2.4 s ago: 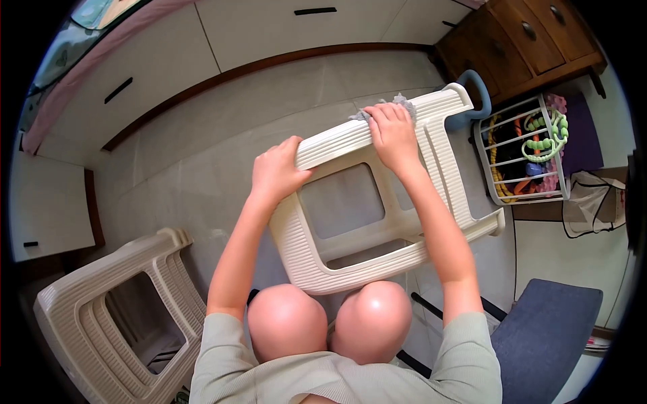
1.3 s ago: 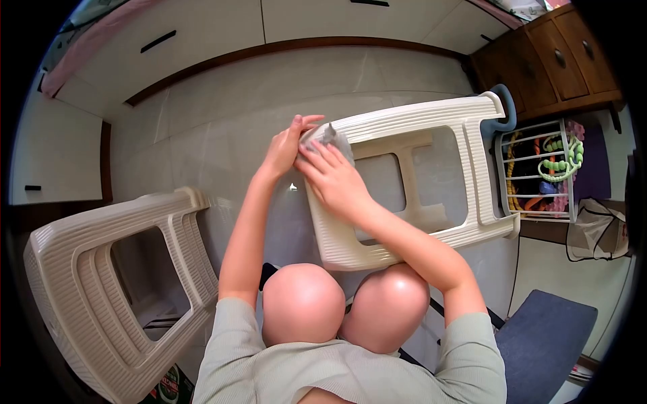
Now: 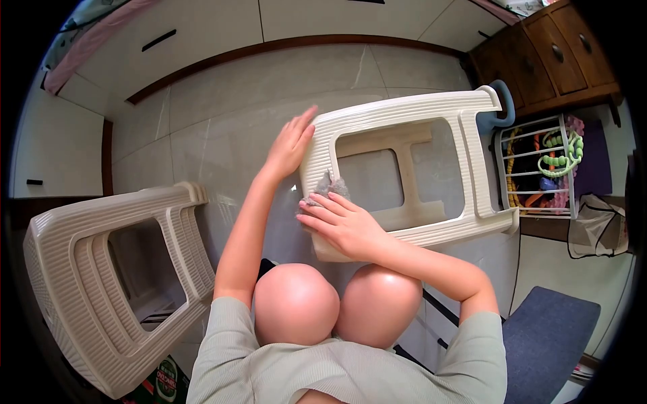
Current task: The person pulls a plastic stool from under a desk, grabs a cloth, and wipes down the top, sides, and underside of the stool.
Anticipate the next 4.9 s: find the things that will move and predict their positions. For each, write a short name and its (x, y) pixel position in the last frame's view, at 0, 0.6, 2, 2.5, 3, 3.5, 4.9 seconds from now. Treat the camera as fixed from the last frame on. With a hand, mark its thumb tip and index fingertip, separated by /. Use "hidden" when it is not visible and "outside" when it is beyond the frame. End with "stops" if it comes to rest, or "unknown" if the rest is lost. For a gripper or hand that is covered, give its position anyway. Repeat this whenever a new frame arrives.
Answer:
white plastic stool: (402, 177) (403, 174) (403, 123) (401, 140) (400, 137) (390, 134) (396, 127)
gray cleaning cloth: (328, 190) (369, 103) (400, 144) (403, 177) (341, 179) (321, 127) (349, 169)
left hand: (311, 127)/(312, 104) (324, 134)/(305, 102) (347, 185)/(338, 165) (329, 194)/(318, 157) (283, 143)/(295, 122) (280, 145)/(288, 124) (326, 142)/(307, 109)
right hand: (322, 233)/(305, 214) (354, 112)/(353, 102) (402, 143)/(407, 146) (401, 176)/(407, 178) (329, 204)/(315, 180) (303, 149)/(298, 122) (333, 198)/(321, 169)

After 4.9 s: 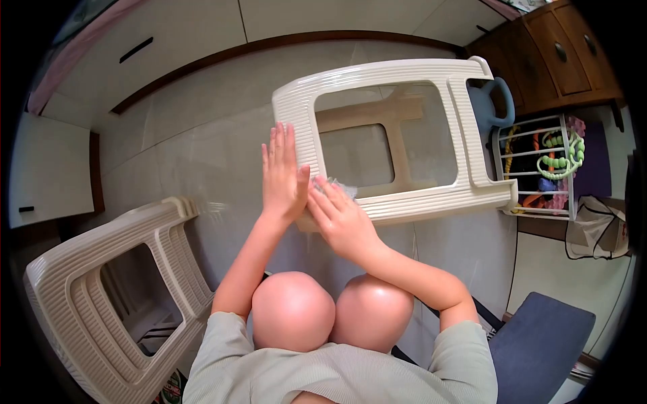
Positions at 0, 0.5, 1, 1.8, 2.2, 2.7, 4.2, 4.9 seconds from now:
white plastic stool: (389, 143) (402, 150) (415, 151) (434, 155) (437, 162) (428, 180) (436, 208) (425, 198)
gray cleaning cloth: (338, 190) (420, 196) (453, 197) (503, 193) (475, 205) (481, 211) (485, 209) (466, 126)
left hand: (311, 164)/(290, 125) (325, 171)/(316, 134) (389, 226)/(406, 188) (431, 218)/(462, 192) (430, 229)/(460, 200) (436, 252)/(450, 214) (440, 163)/(456, 136) (412, 152)/(423, 119)
right hand: (321, 220)/(308, 192) (403, 221)/(403, 195) (441, 213)/(443, 193) (496, 204)/(500, 186) (465, 218)/(469, 203) (465, 221)/(470, 199) (472, 221)/(477, 197) (453, 132)/(455, 111)

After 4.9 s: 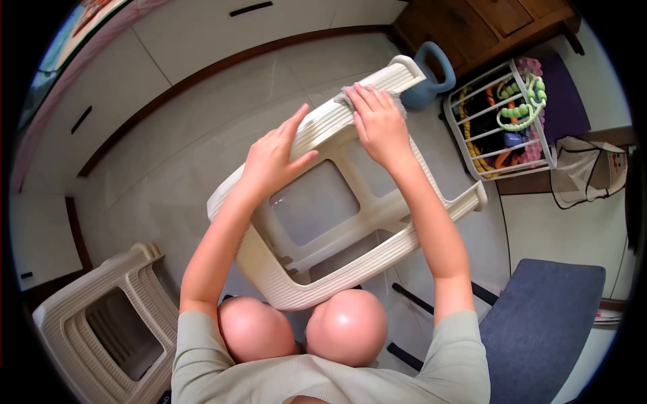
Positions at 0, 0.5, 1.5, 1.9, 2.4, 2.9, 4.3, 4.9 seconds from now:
white plastic stool: (339, 192) (324, 196) (335, 188) (339, 188) (327, 196) (314, 201) (264, 163) hidden
gray cleaning cloth: (369, 100) (248, 169) (358, 92) (402, 74) (267, 149) (242, 235) (417, 140) outside
left hand: (309, 149)/(309, 110) (199, 161)/(218, 148) (286, 165)/(280, 127) (291, 159)/(282, 126) (203, 174)/(219, 165) (196, 200)/(213, 187) (167, 180)/(204, 169) unknown
right hand: (354, 113)/(352, 89) (219, 204)/(216, 192) (342, 100)/(341, 86) (373, 75)/(377, 74) (237, 176)/(236, 159) (246, 275)/(231, 270) (409, 136)/(369, 84) unknown

